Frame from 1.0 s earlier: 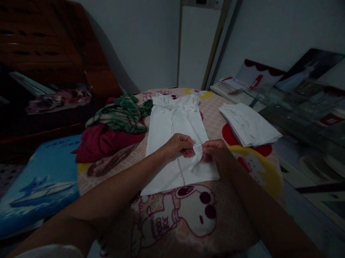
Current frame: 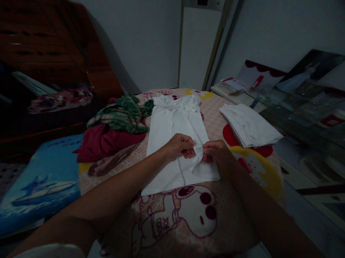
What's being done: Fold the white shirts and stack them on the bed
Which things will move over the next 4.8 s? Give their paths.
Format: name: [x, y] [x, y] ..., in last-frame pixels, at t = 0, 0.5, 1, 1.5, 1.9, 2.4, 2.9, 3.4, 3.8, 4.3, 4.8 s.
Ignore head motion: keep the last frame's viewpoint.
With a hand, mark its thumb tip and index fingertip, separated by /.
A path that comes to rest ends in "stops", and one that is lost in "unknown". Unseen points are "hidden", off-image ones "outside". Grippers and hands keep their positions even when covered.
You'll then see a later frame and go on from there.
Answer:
left hand: [197, 148]/[196, 149] [197, 148]/[195, 149] [196, 148]/[195, 149] [196, 148]/[195, 149] [198, 148]/[196, 149] [194, 149]/[192, 150] [196, 151]/[187, 155] [195, 158]/[187, 162] [194, 151]/[186, 154] [194, 151]/[196, 140] [190, 159]/[194, 140]
right hand: [202, 150]/[201, 154] [202, 150]/[201, 154] [202, 150]/[202, 155] [202, 150]/[201, 154] [201, 149]/[204, 157] [202, 151]/[199, 154] [199, 152]/[200, 157] [194, 182]/[192, 170] [199, 173]/[193, 172] [199, 173]/[202, 174] [201, 181]/[201, 176]

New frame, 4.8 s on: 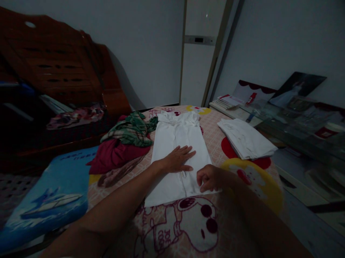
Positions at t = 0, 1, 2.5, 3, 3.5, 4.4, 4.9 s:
white shirt: [181, 148] [180, 150] [186, 158] [189, 165] stops
left hand: [192, 171]/[195, 153] [174, 196]/[179, 187] [174, 184]/[188, 185] [167, 125]/[164, 121] [164, 127]/[163, 129] [159, 120]/[160, 121] [163, 128]/[161, 130]
right hand: [201, 193]/[202, 188] [205, 188]/[197, 183] [218, 178]/[210, 180] [209, 133]/[207, 137] [204, 125]/[206, 128] [206, 120]/[206, 122] [195, 116]/[194, 119]

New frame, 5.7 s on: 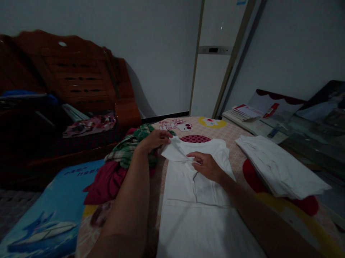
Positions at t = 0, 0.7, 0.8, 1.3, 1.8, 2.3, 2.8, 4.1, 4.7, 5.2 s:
left hand: [172, 142]/[173, 138] [165, 142]/[173, 139] [165, 144]/[173, 142] [172, 140]/[176, 140] [165, 138]/[168, 137] [169, 140]/[175, 138] [170, 140]/[175, 139] [179, 143]/[182, 142] [189, 139]/[191, 139] [203, 177]/[206, 172]
right hand: [195, 165]/[187, 159] [191, 163]/[192, 157] [190, 164]/[192, 159] [201, 158]/[198, 149] [200, 153]/[197, 153] [201, 153]/[198, 148] [206, 155]/[202, 153] [206, 154]/[203, 152] [214, 148]/[210, 150] [211, 167]/[208, 163]

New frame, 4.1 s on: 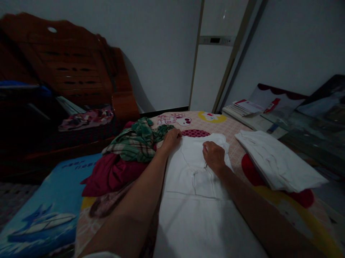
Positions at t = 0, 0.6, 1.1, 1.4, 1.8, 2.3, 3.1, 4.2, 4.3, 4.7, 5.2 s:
left hand: [178, 137]/[181, 136] [188, 133]/[190, 133] [201, 171]/[205, 166] [195, 165]/[199, 163] [194, 165]/[199, 161] [200, 179]/[206, 181] [203, 162]/[205, 163] [207, 159]/[206, 150] [207, 159]/[206, 149] [210, 159]/[210, 154] [207, 156]/[203, 162]
right hand: [205, 148]/[203, 146] [213, 142]/[209, 144] [210, 161]/[207, 157] [205, 165]/[203, 151] [210, 160]/[207, 148] [221, 159]/[222, 158] [221, 158]/[223, 157] [230, 144]/[231, 148] [225, 150]/[228, 154] [224, 152]/[227, 156] [226, 142]/[220, 142]

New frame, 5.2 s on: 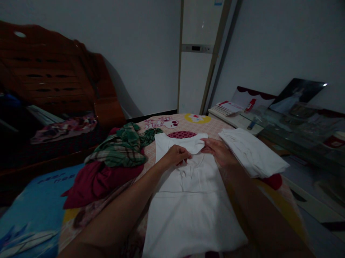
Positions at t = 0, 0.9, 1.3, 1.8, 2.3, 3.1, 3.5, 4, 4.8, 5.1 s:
left hand: [192, 155]/[189, 161] [190, 147]/[189, 142] [180, 153]/[185, 148] [180, 155]/[187, 148] [182, 154]/[189, 147] [179, 153]/[183, 146] [179, 153]/[183, 146] [179, 153]/[182, 145] [175, 149]/[180, 144] [184, 167]/[193, 164]
right hand: [207, 140]/[203, 141] [207, 151]/[205, 149] [210, 149]/[206, 149] [208, 137]/[203, 135] [203, 135]/[202, 135] [207, 136]/[207, 138] [206, 136]/[205, 136] [206, 136]/[207, 136] [199, 156]/[194, 154] [202, 155]/[195, 154]

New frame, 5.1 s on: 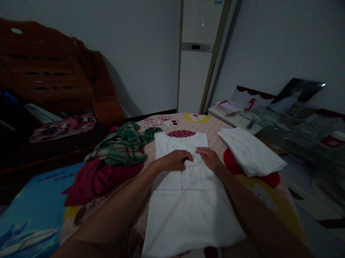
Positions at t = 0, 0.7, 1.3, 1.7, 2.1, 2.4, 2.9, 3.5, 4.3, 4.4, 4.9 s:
left hand: [184, 166]/[193, 163] [187, 163]/[195, 166] [196, 172]/[196, 174] [194, 171]/[193, 173] [187, 170]/[190, 167] [184, 162]/[184, 163] [186, 175]/[185, 174] [180, 157]/[182, 157] [178, 159]/[182, 160] [178, 158]/[181, 160] [182, 159]/[182, 156]
right hand: [202, 154]/[194, 153] [203, 153]/[195, 152] [203, 152]/[196, 152] [196, 158]/[194, 153] [193, 162]/[191, 151] [193, 162]/[192, 151] [193, 162]/[192, 151] [196, 161]/[192, 151] [180, 181]/[177, 184] [180, 180]/[177, 184] [179, 187]/[181, 190]

